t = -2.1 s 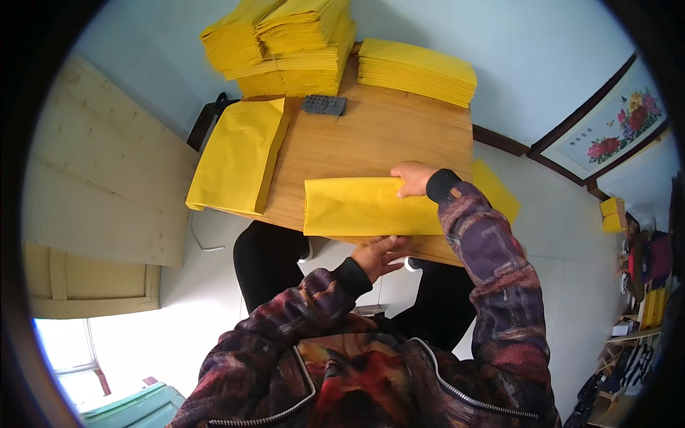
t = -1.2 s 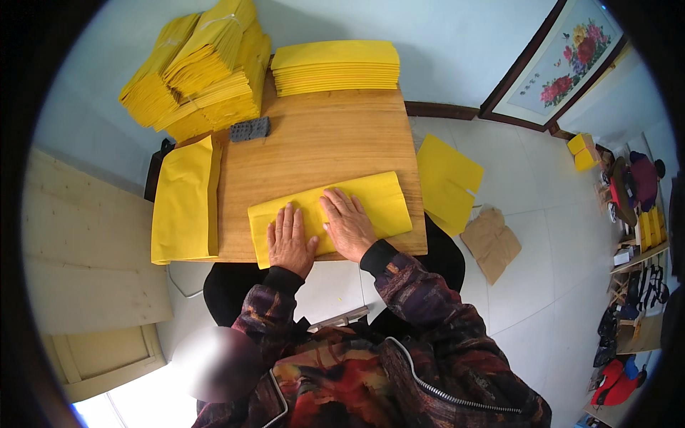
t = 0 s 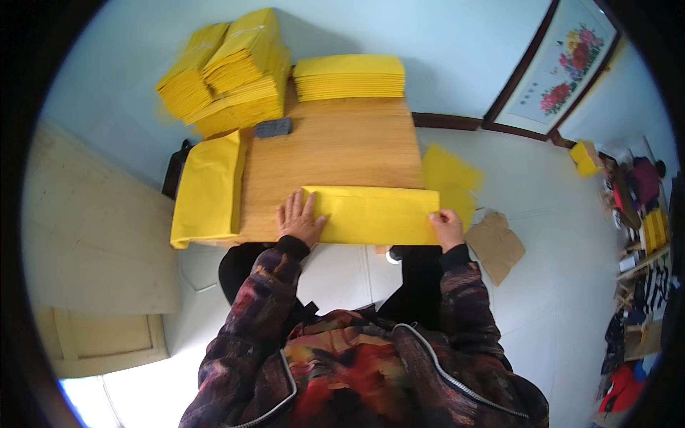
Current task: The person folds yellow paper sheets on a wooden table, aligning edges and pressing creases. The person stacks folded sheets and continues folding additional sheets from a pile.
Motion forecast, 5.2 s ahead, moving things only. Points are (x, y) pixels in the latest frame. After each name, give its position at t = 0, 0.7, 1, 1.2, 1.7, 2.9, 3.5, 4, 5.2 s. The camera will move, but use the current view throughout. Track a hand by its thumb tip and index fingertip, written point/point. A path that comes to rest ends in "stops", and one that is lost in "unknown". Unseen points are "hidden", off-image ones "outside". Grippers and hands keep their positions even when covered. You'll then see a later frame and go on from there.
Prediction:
folded yellow paper: (370, 215) (380, 242) (379, 249) (370, 191) (355, 61) (351, 67) (352, 65) (346, 65) (346, 66)
left hand: (321, 218)/(309, 195) (306, 243)/(312, 246) (320, 247)/(321, 239) (305, 186)/(306, 178) (303, 56)/(300, 46) (296, 67)/(292, 59) (345, 68)/(341, 53) (296, 76)/(288, 72) (297, 83)/(289, 75)
right hand: (430, 215)/(433, 213) (443, 233)/(445, 233) (442, 232)/(448, 232) (440, 184)/(447, 186) (411, 64)/(413, 69) (396, 63)/(399, 69) (387, 55)/(394, 54) (403, 60)/(409, 62) (401, 65)/(400, 67)

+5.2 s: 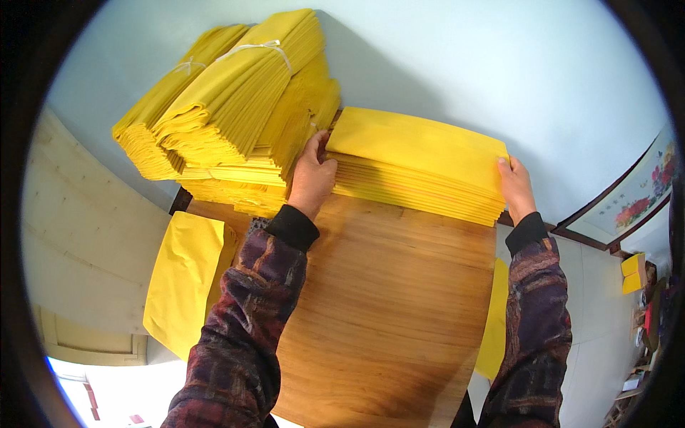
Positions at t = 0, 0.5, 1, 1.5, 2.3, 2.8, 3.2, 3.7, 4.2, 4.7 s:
left hand: (335, 152)/(327, 131) (337, 155)/(335, 134) (335, 145)/(328, 139) (336, 158)/(333, 148) (390, 147)/(387, 128) (392, 147)/(390, 124) (385, 141)/(382, 124) (385, 147)/(381, 129) (383, 142)/(377, 126) (398, 146)/(393, 115)
right hand: (500, 157)/(495, 157) (500, 158)/(493, 159) (499, 159)/(493, 159) (500, 158)/(494, 158) (496, 157)/(495, 158) (447, 145)/(454, 129) (450, 155)/(463, 141) (401, 149)/(414, 133) (466, 159)/(481, 151) (485, 159)/(501, 143)

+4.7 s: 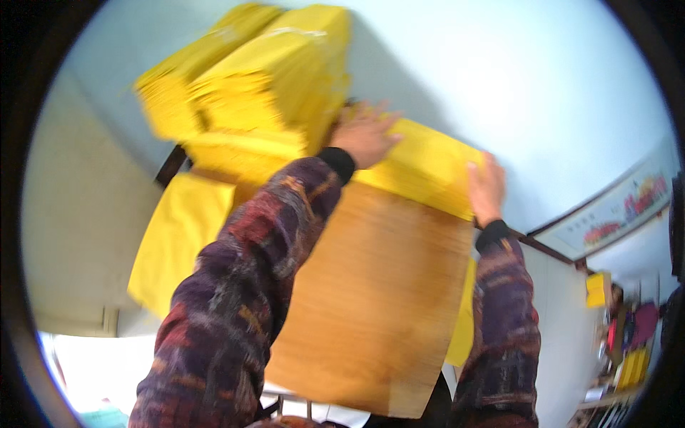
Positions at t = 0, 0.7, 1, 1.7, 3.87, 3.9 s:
left hand: (398, 142)/(398, 115) (191, 333)/(192, 329) (218, 346)/(214, 343) (212, 354)/(209, 354) (188, 324)/(183, 318) (188, 324)/(184, 318)
right hand: (469, 164)/(485, 153) (357, 371)/(357, 357) (315, 366)/(313, 353) (331, 207)/(332, 199) (225, 310)/(208, 298) (225, 310)/(210, 298)

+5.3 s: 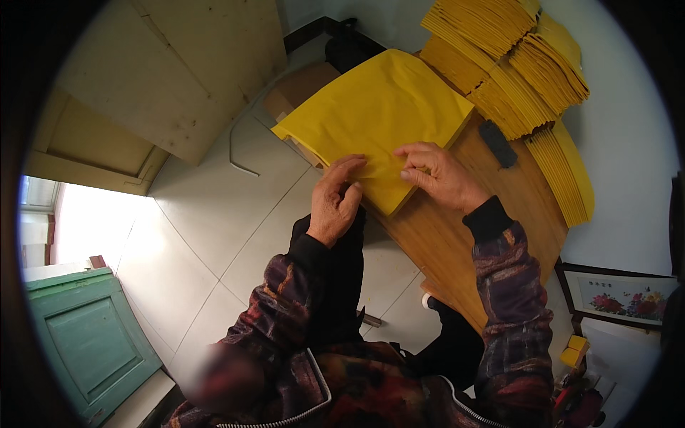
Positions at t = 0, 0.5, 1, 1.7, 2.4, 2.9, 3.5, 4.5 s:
left hand: (356, 185)/(362, 161) (357, 166)/(357, 161) (356, 170)/(357, 164) (359, 178)/(361, 166) (355, 167)/(360, 163) (360, 177)/(361, 164) (356, 169)/(359, 163) (359, 169)/(359, 162)
right hand: (402, 175)/(409, 174) (422, 180)/(424, 168) (410, 190)/(407, 186) (406, 182)/(409, 170) (408, 186)/(414, 183) (404, 180)/(408, 168) (409, 185)/(413, 183) (407, 183)/(414, 171)

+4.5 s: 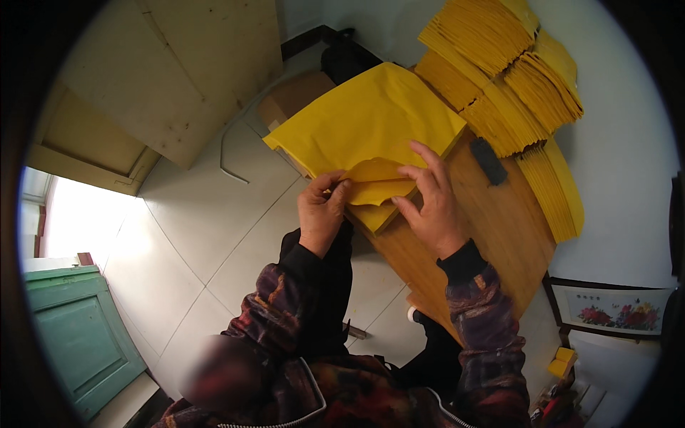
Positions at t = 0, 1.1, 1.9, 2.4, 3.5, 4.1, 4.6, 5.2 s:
left hand: (348, 183)/(348, 175) (346, 188)/(350, 175) (342, 179)/(342, 165) (342, 191)/(344, 170) (345, 183)/(343, 169) (346, 185)/(344, 171) (347, 183)/(344, 171) (340, 182)/(336, 168)
right hand: (396, 199)/(403, 187) (392, 193)/(400, 188) (396, 203)/(400, 203) (395, 193)/(402, 189) (397, 208)/(392, 203) (396, 207)/(396, 204) (398, 195)/(399, 194) (408, 200)/(408, 192)

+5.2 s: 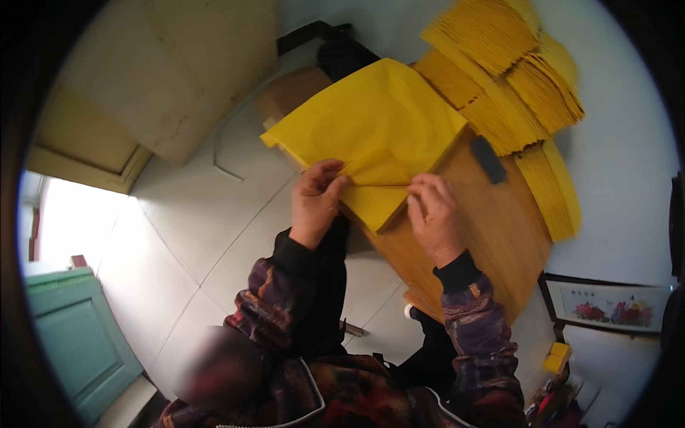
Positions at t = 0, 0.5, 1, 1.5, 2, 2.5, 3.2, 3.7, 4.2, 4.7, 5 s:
right hand: (409, 198)/(410, 191) (489, 182)/(497, 168) (488, 181)/(488, 168) (401, 211)/(391, 199) (401, 203)/(401, 199) (397, 185)/(402, 184) (400, 219)/(391, 203) (401, 210)/(395, 204) (400, 204)/(401, 200) (396, 186)/(402, 186) (402, 178)/(405, 177)

